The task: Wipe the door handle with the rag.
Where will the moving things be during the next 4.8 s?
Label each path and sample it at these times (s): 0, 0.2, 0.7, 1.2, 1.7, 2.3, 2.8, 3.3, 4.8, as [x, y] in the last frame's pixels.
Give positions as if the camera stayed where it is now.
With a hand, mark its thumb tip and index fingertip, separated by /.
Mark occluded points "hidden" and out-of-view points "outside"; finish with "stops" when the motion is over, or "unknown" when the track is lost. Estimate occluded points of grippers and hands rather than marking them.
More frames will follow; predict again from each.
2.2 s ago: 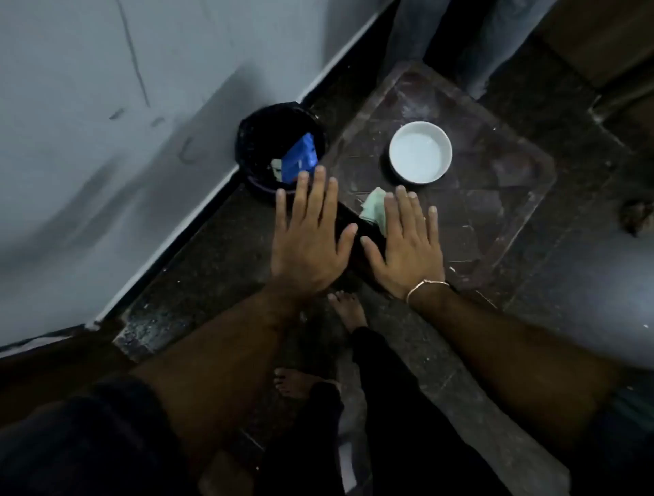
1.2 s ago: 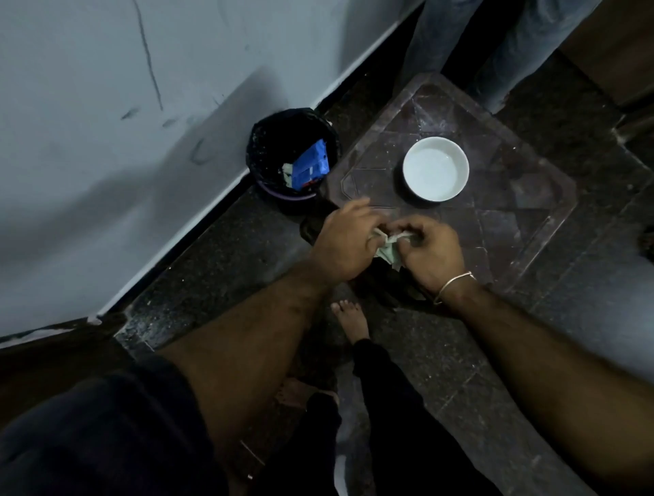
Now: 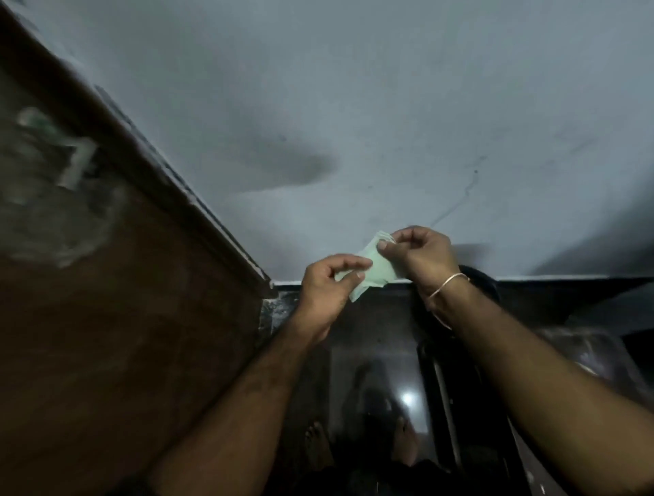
light green rag: [374, 266] [303, 260] [141, 230] [119, 216] [58, 119] [78, 154] [68, 170] [62, 212] [68, 229]
left hand: [362, 274]/[368, 259] [287, 237]/[303, 240] [135, 233]/[129, 222] [105, 215]/[93, 217] [57, 181]/[68, 183] [58, 184]/[66, 183] [58, 187]/[65, 184] [19, 193]/[61, 189] [8, 167]/[52, 182]
right hand: [377, 246]/[386, 244] [301, 234]/[303, 231] [145, 224]/[151, 203] [116, 212]/[106, 210] [70, 121]/[45, 109] [91, 151]/[65, 148] [71, 169]/[58, 170] [67, 203]/[44, 198] [66, 212]/[59, 211]

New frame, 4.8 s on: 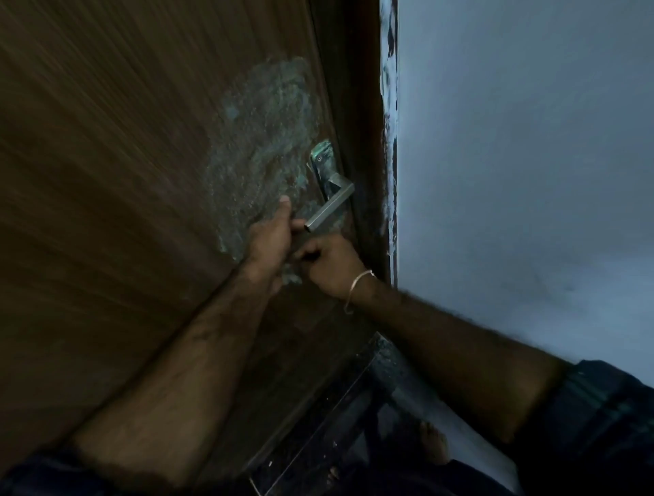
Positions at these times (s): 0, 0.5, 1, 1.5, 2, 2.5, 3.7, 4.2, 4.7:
light green rag: [292, 276] [333, 169] [333, 178] [332, 189] [330, 201] [341, 202] [323, 216] [321, 210] [332, 214]
left hand: [283, 197]/[305, 223] [311, 206]/[320, 216] [312, 211]/[319, 217] [288, 198]/[326, 216] [290, 209]/[310, 228] [280, 204]/[311, 224] [311, 218]/[304, 197] [318, 219]/[311, 192] [317, 220]/[310, 187]
right hand: [299, 260]/[295, 254] [344, 172]/[335, 169] [341, 185]/[335, 182] [308, 243]/[300, 239] [342, 208]/[334, 194] [352, 208]/[348, 198] [341, 210]/[342, 202] [317, 229]/[325, 193] [343, 208]/[343, 194]

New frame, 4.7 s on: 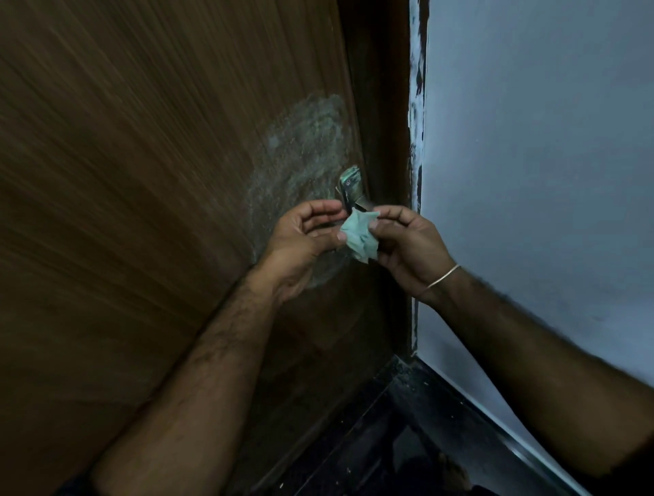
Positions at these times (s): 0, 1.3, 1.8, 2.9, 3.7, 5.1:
light green rag: [360, 234] [357, 243] [379, 235] [364, 254] [387, 241] [365, 161]
left hand: [345, 239]/[340, 209] [338, 233]/[337, 233] [357, 238]/[368, 221] [342, 231]/[358, 223] [375, 230]/[365, 219] [349, 232]/[348, 230]
right hand: [370, 229]/[370, 216] [372, 236]/[363, 234] [382, 225]/[359, 221] [374, 239]/[366, 230] [375, 231]/[372, 224] [365, 164]/[365, 153]

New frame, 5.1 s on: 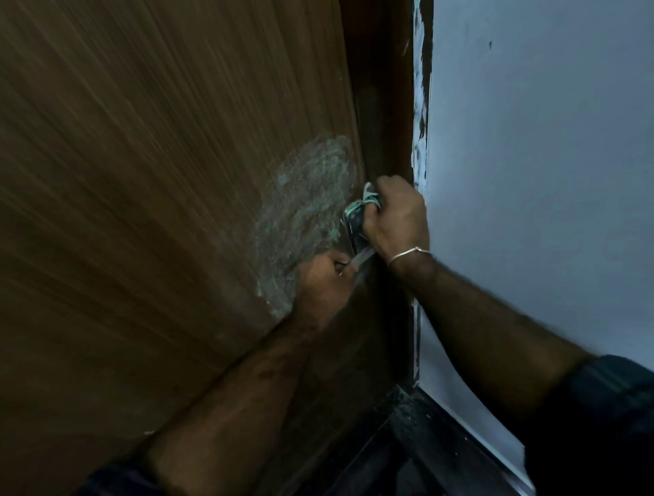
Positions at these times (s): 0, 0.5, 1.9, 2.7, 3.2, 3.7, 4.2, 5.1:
light green rag: [370, 197] [345, 212] [360, 213] [344, 210] [364, 203] [362, 218] [367, 211] [366, 208]
left hand: [353, 264]/[352, 262] [344, 269]/[347, 265] [346, 268]/[349, 261] [340, 270]/[349, 266] [340, 268]/[348, 264] [339, 268]/[350, 267] [337, 267]/[348, 265] [345, 269]/[348, 264]
right hand: [369, 200]/[370, 190] [352, 223]/[346, 216] [370, 226]/[359, 217] [349, 231]/[349, 224] [372, 214]/[364, 200] [372, 231]/[363, 222] [376, 226]/[365, 212] [375, 215]/[367, 204]

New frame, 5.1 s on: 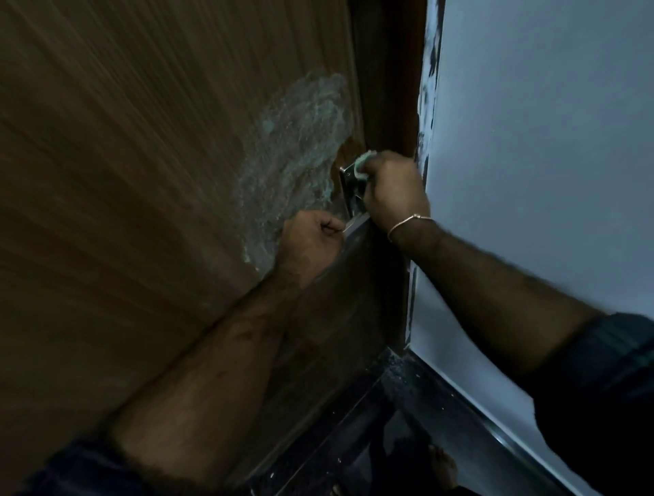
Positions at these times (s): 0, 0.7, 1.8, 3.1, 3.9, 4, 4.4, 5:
light green rag: [363, 165] [366, 166] [352, 218] [349, 209] [352, 199] [352, 198] [354, 192] [366, 214]
right hand: [373, 172]/[364, 159] [377, 179]/[370, 160] [355, 231]/[352, 226] [349, 218]/[351, 209] [351, 201]/[352, 199] [356, 197]/[357, 196] [366, 192]/[354, 188] [370, 220]/[373, 208]

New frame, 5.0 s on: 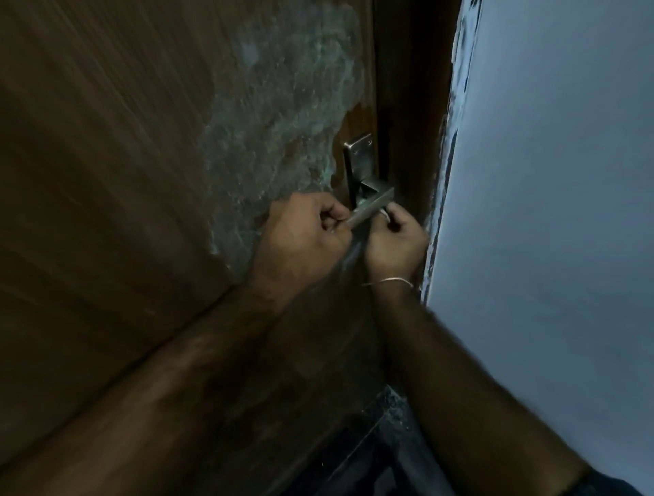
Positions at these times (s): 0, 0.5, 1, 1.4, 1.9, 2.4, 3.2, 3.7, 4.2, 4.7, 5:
light green rag: [374, 210] [376, 215] [383, 205] [358, 220] [338, 231] [353, 140] [368, 171] [353, 221] [370, 223] [373, 221] [343, 196]
left hand: [345, 224]/[351, 220] [350, 227]/[355, 219] [326, 216]/[344, 233] [322, 207]/[339, 227] [325, 208]/[347, 231] [316, 213]/[334, 229] [332, 219]/[346, 233] [318, 211]/[339, 233] stops
right hand: [379, 217]/[383, 202] [369, 214]/[367, 203] [392, 219]/[384, 195] [369, 231]/[356, 215] [347, 246]/[335, 231] [361, 147]/[356, 140] [381, 172]/[365, 161] [365, 225]/[355, 214] [363, 229]/[368, 214] [363, 230]/[370, 220] [353, 222]/[349, 201]

